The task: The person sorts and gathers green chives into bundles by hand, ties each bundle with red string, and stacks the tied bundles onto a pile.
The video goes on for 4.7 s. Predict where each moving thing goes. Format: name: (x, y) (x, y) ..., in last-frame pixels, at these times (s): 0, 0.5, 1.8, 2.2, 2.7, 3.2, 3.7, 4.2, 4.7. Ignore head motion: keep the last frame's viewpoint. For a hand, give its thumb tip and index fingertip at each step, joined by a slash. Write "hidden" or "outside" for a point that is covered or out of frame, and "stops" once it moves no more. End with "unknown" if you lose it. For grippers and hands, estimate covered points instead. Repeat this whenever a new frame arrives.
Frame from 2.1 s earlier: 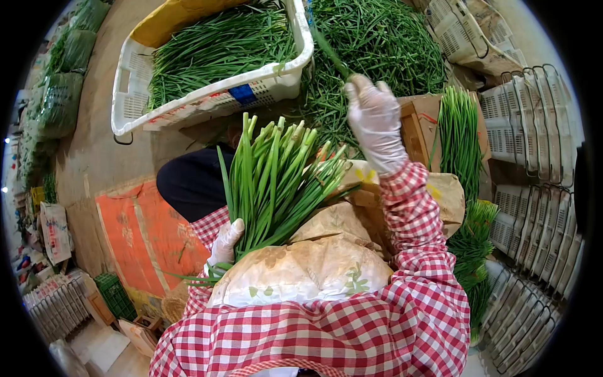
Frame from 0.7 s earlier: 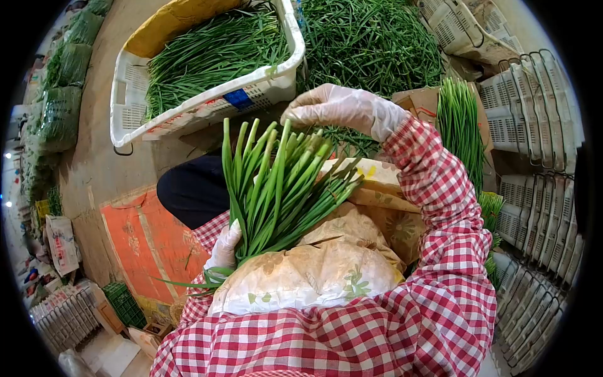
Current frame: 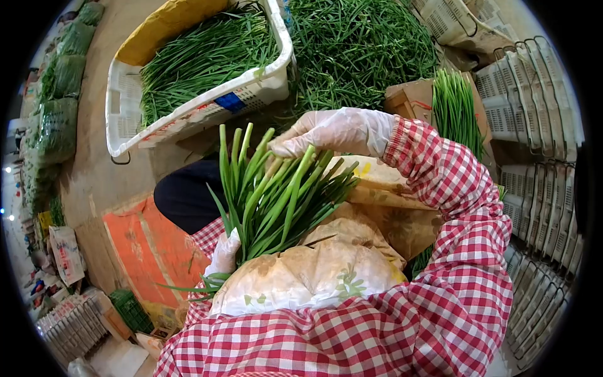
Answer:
bunch of green chives: (275, 196) (265, 194) (260, 197) (261, 199) (268, 197) (266, 195) (263, 193) (271, 195) (277, 196)
left hand: (236, 229)/(251, 224) (225, 223)/(244, 215) (222, 228)/(239, 217) (227, 219)/(249, 211) (223, 239)/(246, 220) (231, 225)/(249, 212) (229, 219)/(247, 208) (230, 222)/(246, 208) (258, 231)/(266, 206)
right hand: (276, 152)/(278, 170) (415, 20)/(398, 25) (278, 167)/(278, 137) (283, 152)/(291, 137) (279, 151)/(289, 125) (323, 173)/(335, 154) (322, 142)/(332, 147) (288, 139)/(291, 131) (306, 145)/(307, 123)

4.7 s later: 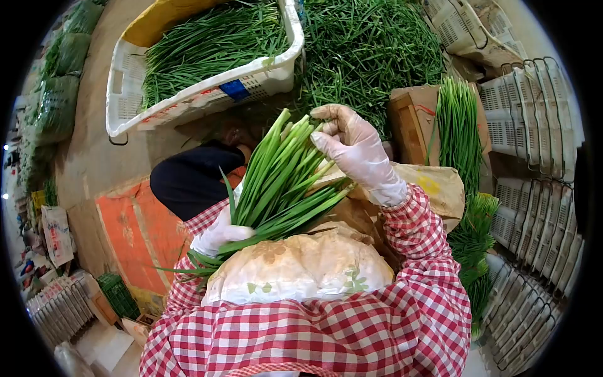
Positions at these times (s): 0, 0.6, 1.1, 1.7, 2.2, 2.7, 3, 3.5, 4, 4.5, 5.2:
bunch of green chives: (278, 187) (268, 185) (263, 185) (258, 185) (257, 186) (254, 185) (262, 183) (263, 184) (277, 138) (363, 106) (400, 208)
left hand: (256, 221)/(265, 196) (242, 204)/(255, 195) (236, 202)/(249, 195) (239, 207)/(246, 198) (234, 209)/(241, 200) (233, 209)/(241, 200) (233, 203)/(246, 192) (232, 202)/(246, 192) (277, 164)/(257, 134) (260, 157)/(262, 129) (259, 100)/(251, 87)
right hand: (313, 137)/(315, 116) (319, 127)/(316, 118) (301, 130)/(295, 131) (278, 155)/(276, 147) (303, 114)/(308, 112) (287, 141)/(296, 139) (341, 54)/(360, 58) (332, 65)/(327, 73) (255, 172)/(255, 151) (358, 83)/(338, 89) (389, 214)/(379, 200)

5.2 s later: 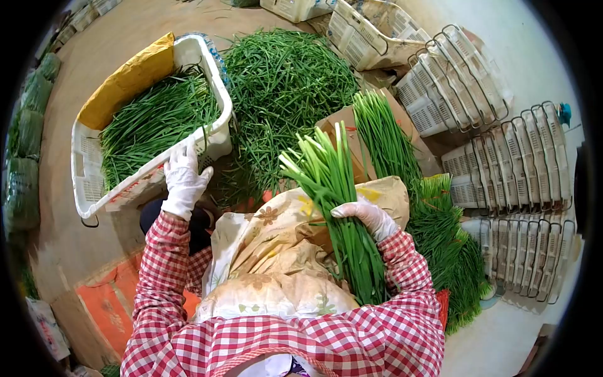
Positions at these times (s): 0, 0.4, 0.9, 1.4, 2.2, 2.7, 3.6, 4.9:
bunch of green chives: (343, 207) (329, 209) (333, 210) (286, 201) (225, 177) (97, 95) (214, 114) (201, 110)
left hand: (208, 161)/(199, 152) (284, 186)/(278, 186) (255, 219)/(247, 197) (236, 164)/(251, 123) (212, 129)/(217, 123) (65, 63)/(72, 40) (213, 5)/outside (219, 142)/(242, 107)
right hand: (334, 214)/(325, 209) (324, 233)/(313, 216) (341, 235)/(329, 231) (292, 220)/(268, 225) (247, 213)/(247, 200) (291, 175)/(296, 169) (281, 194)/(293, 140) (371, 223)/(369, 220)

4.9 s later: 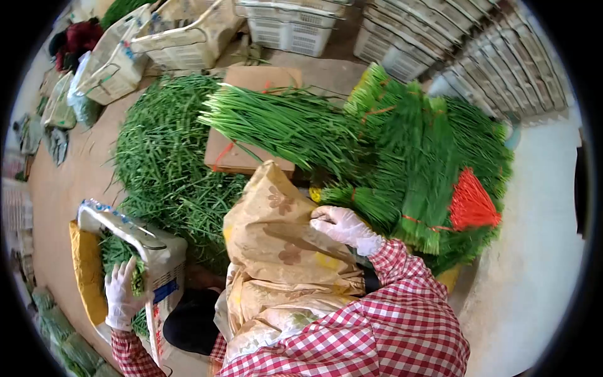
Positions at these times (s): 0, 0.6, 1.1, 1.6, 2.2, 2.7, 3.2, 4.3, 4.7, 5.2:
bunch of green chives: (127, 269) (287, 139) stops
left hand: (149, 291)/(133, 257) (257, 106)/(248, 90) stops
right hand: (316, 225)/(314, 218) (311, 197)/(313, 191) (346, 155)/(346, 144) (320, 108)/(325, 111) (320, 109)/(324, 91) (358, 148)/(356, 144) (383, 171)/(381, 181) (385, 159)/(380, 163) (342, 113)/(339, 117) (400, 152)/(400, 158)

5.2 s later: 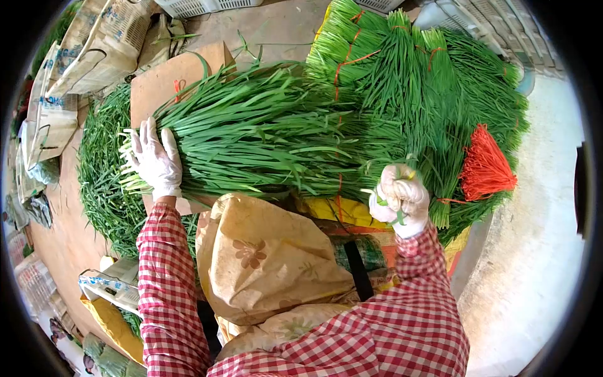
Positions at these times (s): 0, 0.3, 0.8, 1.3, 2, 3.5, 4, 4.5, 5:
red string: (178, 88) (178, 88) (178, 88) (178, 88) (178, 88) (169, 199) (175, 184) (179, 185) (171, 158)
left hand: (167, 132)/(151, 119) (166, 132)/(149, 119) (168, 134)/(146, 122) (170, 133)/(147, 123) (171, 121)/(167, 127) (169, 224)/(168, 212) (159, 181)/(169, 180) (173, 191)/(163, 177) (155, 173)/(165, 169)
right hand: (398, 190)/(398, 197) (383, 163)/(384, 171) (113, 255)/(113, 239) (145, 43)/(153, 44) (158, 74)/(174, 65) (152, 98)/(158, 101) (148, 142)/(156, 139) (150, 138)/(156, 134) (145, 147)/(153, 143)

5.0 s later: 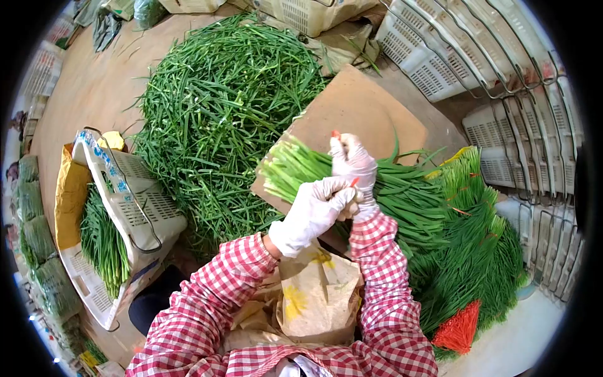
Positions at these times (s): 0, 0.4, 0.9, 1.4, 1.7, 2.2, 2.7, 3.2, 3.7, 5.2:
bunch of green chives: (363, 193) (366, 197) (367, 195) (368, 197) (366, 199) (385, 191) (379, 175) (365, 156) (381, 155) (392, 158)
red string: (353, 182) (343, 149) (350, 153) (354, 161) (342, 188) (358, 202) (318, 167) (297, 150) (307, 175) (332, 124)
left hand: (354, 190)/(361, 195) (343, 164)/(349, 174) (346, 163)/(350, 178) (353, 168)/(353, 183) (368, 181)/(348, 137) (304, 210)/(321, 149) (316, 195)/(332, 163) (307, 134)/(310, 120) (310, 134)/(332, 151) (330, 206)/(321, 138)
right hand: (333, 141)/(339, 144) (344, 154)/(342, 150) (347, 157)/(343, 150) (359, 165)/(347, 162) (356, 161)/(349, 162) (363, 256)/(362, 258) (305, 195)/(309, 185) (279, 219)/(284, 201) (290, 211)/(314, 172) (321, 139)/(309, 152)

